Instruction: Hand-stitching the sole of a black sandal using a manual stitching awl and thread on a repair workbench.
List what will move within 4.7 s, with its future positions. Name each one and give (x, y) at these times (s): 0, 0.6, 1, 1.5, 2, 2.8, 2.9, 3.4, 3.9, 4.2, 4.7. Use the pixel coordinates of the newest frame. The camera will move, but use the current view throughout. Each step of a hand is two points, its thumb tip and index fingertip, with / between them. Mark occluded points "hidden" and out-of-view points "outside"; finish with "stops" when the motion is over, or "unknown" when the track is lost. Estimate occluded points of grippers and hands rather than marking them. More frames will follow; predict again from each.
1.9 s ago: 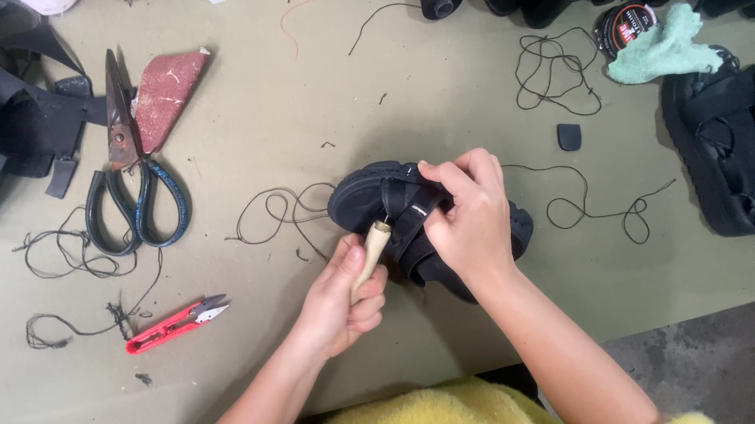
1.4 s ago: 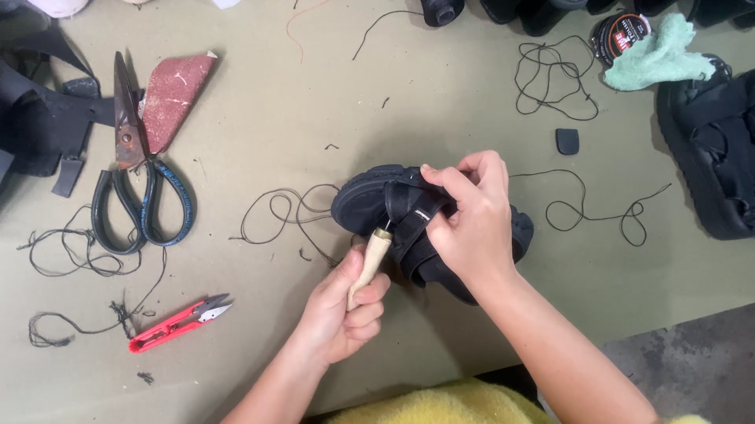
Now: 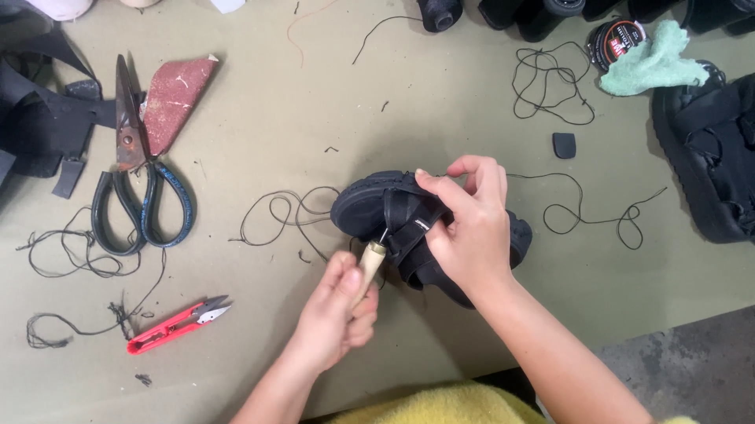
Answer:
black strapped sandal: (420, 236) (421, 228) (415, 235) (430, 240) (438, 253) stops
wooden-handled stitching awl: (370, 261) (345, 292) (337, 283) (344, 300) (364, 317) (361, 319) (361, 318) (360, 324) (357, 324) (358, 324) (364, 312)
left hand: (357, 268)/(352, 284) (333, 308)/(322, 320) (324, 297)/(315, 315) (335, 327)/(312, 341) (354, 345)/(323, 358) (351, 351)/(320, 363) (350, 351)/(319, 363) (350, 357)/(318, 369) (349, 357)/(320, 371) (349, 357)/(321, 369) (354, 337)/(325, 351)
right hand: (446, 211)/(417, 180) (439, 198)/(415, 163) (436, 210)/(392, 197) (462, 219)/(447, 212) (469, 240)/(461, 239) (470, 243)/(462, 248) stops

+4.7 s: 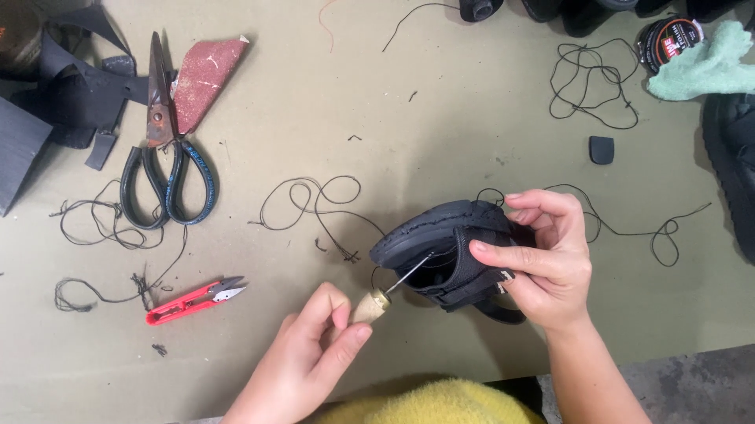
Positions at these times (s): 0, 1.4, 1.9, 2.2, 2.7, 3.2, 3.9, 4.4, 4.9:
black strapped sandal: (457, 256) (460, 255) (444, 257) (436, 260) (439, 243) (438, 232) (428, 232) (421, 236) (434, 229)
wooden-handled stitching awl: (374, 304) (252, 349) (288, 284) (308, 247) (341, 188) (349, 186) (352, 187) (355, 195) (355, 186)
black stitching thread: (311, 200) (321, 209) (293, 222) (275, 230) (246, 244) (248, 237) (248, 245) (255, 246) (257, 245)
black stitching thread: (615, 232) (615, 232) (615, 232) (615, 232) (615, 232) (615, 232) (579, 228) (592, 236) (636, 232)
left hand: (362, 327)/(332, 338) (220, 355)/(236, 335) unknown
right hand: (493, 242)/(478, 250) (496, 243)/(481, 250) (482, 236)/(450, 237) (473, 246)/(432, 230) (483, 208)/(480, 193) (440, 185)/(433, 184) (442, 161)/(440, 168) (458, 135)/(462, 138) (475, 178)/(466, 188)

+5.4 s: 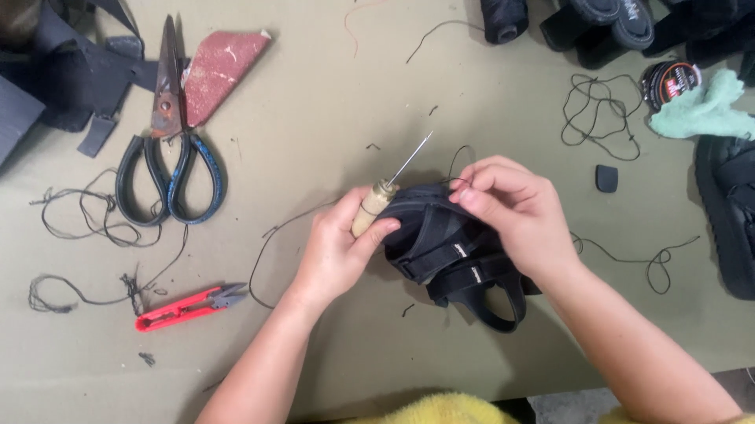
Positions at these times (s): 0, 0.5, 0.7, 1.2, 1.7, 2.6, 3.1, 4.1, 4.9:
black strapped sandal: (460, 250) (464, 258) (457, 259) (458, 268) (460, 268) (461, 273) (471, 273) (485, 277) (486, 273)
wooden-handled stitching awl: (380, 197) (387, 201) (389, 203) (396, 213) stops
black stitching thread: (262, 250) (267, 247) (269, 244) (272, 248) (272, 249) (300, 237) (301, 236) (308, 235) (309, 234)
black stitching thread: (619, 259) (627, 252) (613, 247) (605, 242) (612, 250) (631, 263) (659, 269) (586, 183) (641, 320)
left hand: (400, 218)/(391, 195) (405, 224)/(401, 200) (406, 223)/(403, 202) (409, 233)/(408, 213) (408, 234)/(405, 217) (409, 235)/(405, 212) (406, 233)/(403, 209) (415, 235)/(411, 207) (412, 232)/(410, 206)
right hand: (458, 192)/(463, 210) (477, 173)/(469, 203) (478, 172)/(478, 205) (472, 180)/(483, 212) (497, 177)/(508, 210) (497, 163)/(501, 196) (555, 148)/(564, 99) outside/(726, 164) (737, 340)/(721, 293)

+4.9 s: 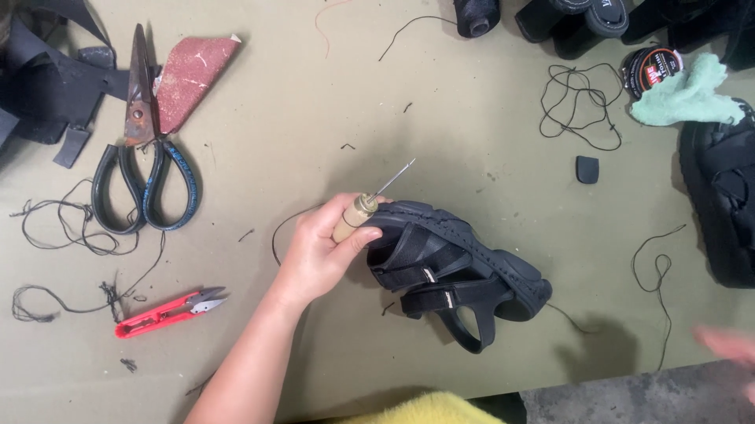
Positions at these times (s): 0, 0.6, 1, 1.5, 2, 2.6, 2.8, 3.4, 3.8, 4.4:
black strapped sandal: (455, 269) (436, 246) (435, 245) (435, 246) (434, 244) (435, 245) (434, 245) (430, 268) (433, 267) (434, 273)
wooden-handled stitching awl: (361, 208) (337, 253) (313, 300) (275, 260) (333, 271) (313, 299) (313, 299) (269, 303) (344, 318) (355, 308)
black stitching thread: (276, 236) (287, 221) (306, 267) (348, 272) (360, 268) (347, 291) (348, 292) (324, 294) (304, 286) (308, 286)
left hand: (381, 230)/(378, 204) (346, 272)/(342, 234) (325, 321)/(334, 310) (315, 264)/(321, 261) (351, 287)/(354, 286) (337, 314)/(339, 313) (336, 315)/(337, 317) (286, 318)/(273, 294) (349, 340)/(339, 314) (361, 326)/(345, 305)
right hand: (711, 328)/(695, 281) (449, 239)/(462, 174) (471, 241)/(456, 181) (474, 239)/(458, 175) (473, 234)/(456, 176) (477, 240)/(454, 179) (474, 239)/(455, 179) (444, 269)/(445, 226) (474, 289)/(457, 223) (451, 259)/(450, 235)

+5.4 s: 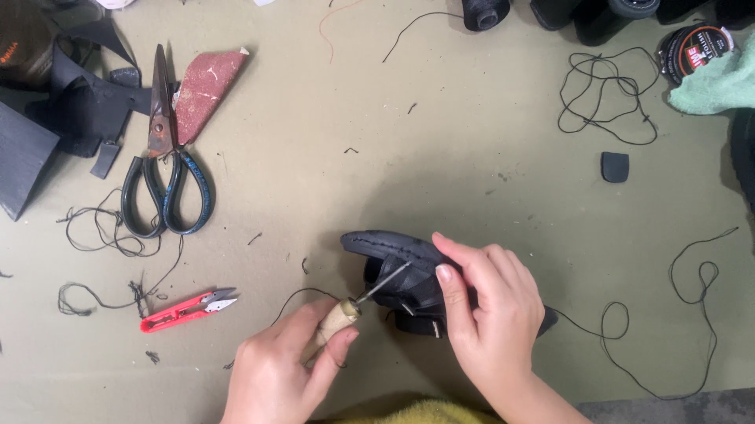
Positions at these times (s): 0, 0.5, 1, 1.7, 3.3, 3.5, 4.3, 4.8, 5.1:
black strapped sandal: (422, 280) (431, 266) (428, 260) (442, 270) (457, 257) (460, 255) (472, 224) stops
wooden-handled stitching awl: (342, 314) (252, 293) (273, 265) (278, 257) (284, 240) (287, 240) (220, 266) (193, 254) (258, 247)
black stitching thread: (300, 291) (325, 292) (335, 293) (331, 300) (347, 261) (350, 259) (326, 272) (312, 259) (329, 262)
black stitching thread: (625, 326) (625, 326) (625, 326) (625, 326) (518, 213) (522, 211) (639, 184) (649, 187) (649, 187)
left hand: (347, 335)/(335, 313) (283, 319)/(281, 318) (302, 296)/(304, 296) (292, 273)/(300, 287) (309, 255)/(303, 277) (310, 256)/(308, 275) (242, 283)/(228, 252) (206, 307)/(201, 229) (248, 288)/(267, 175)
right hand: (448, 262)/(438, 244) (452, 293)/(464, 202) (460, 270)/(438, 199) (471, 244)/(445, 225) (549, 137)/(541, 181) (541, 128)/(545, 165) (699, 231)/(723, 181) (503, 218)/(486, 192) (512, 220)/(498, 200)

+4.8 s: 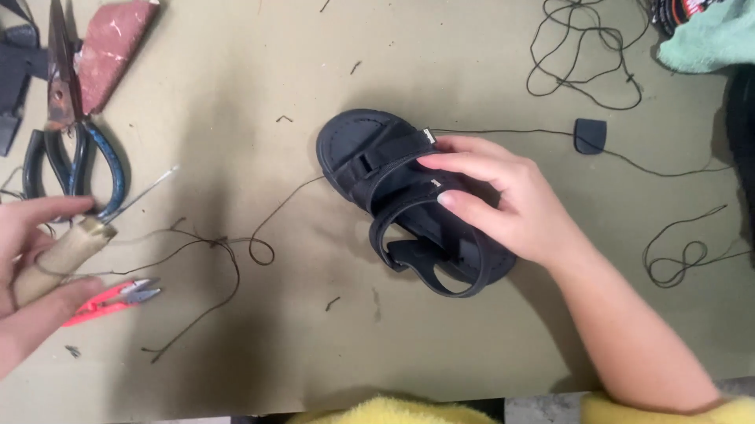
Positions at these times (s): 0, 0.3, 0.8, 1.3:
wooden-handled stitching awl: (83, 240) (156, 232) (132, 179) (179, 229)
black stitching thread: (242, 243) (253, 247) (249, 197) (263, 202)
left hand: (104, 299)/(93, 210) (147, 279)/(163, 145) (96, 228)/(135, 102) (152, 251)/(186, 210)
right hand: (445, 195)/(425, 164) (453, 198)/(439, 174) (448, 212)/(441, 184) (449, 212)/(436, 164)

